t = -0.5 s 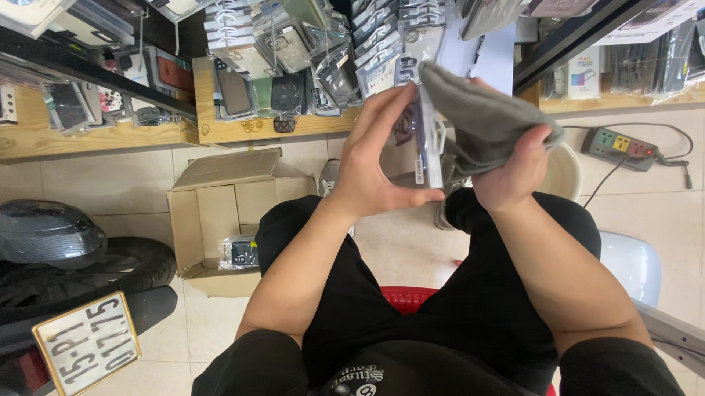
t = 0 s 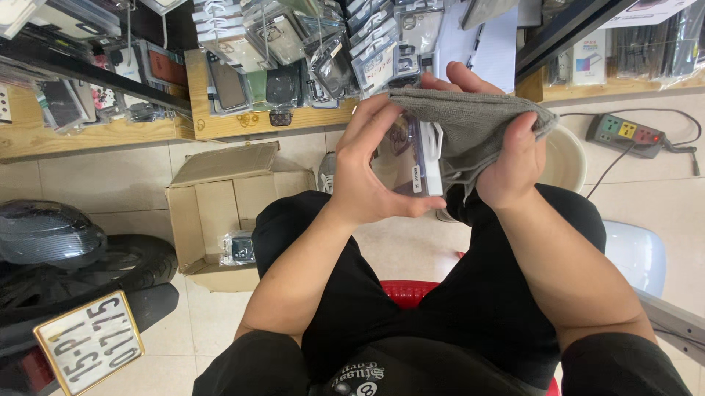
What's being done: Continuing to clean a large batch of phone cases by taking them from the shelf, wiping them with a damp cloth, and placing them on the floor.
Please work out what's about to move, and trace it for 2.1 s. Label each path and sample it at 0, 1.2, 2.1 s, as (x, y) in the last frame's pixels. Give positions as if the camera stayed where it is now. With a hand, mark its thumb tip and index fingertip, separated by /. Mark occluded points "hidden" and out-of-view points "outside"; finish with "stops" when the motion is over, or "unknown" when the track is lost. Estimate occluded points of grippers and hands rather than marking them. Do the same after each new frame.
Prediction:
packaged clear phone case: (413, 152) (390, 122) (353, 93)
gray cleaning cloth: (476, 130) (451, 122) (438, 128)
left hand: (443, 207)/(404, 106) (435, 156)/(372, 77) (401, 126)/(320, 55)
right hand: (531, 118)/(457, 74) (481, 133)/(440, 76) (473, 124)/(467, 112)

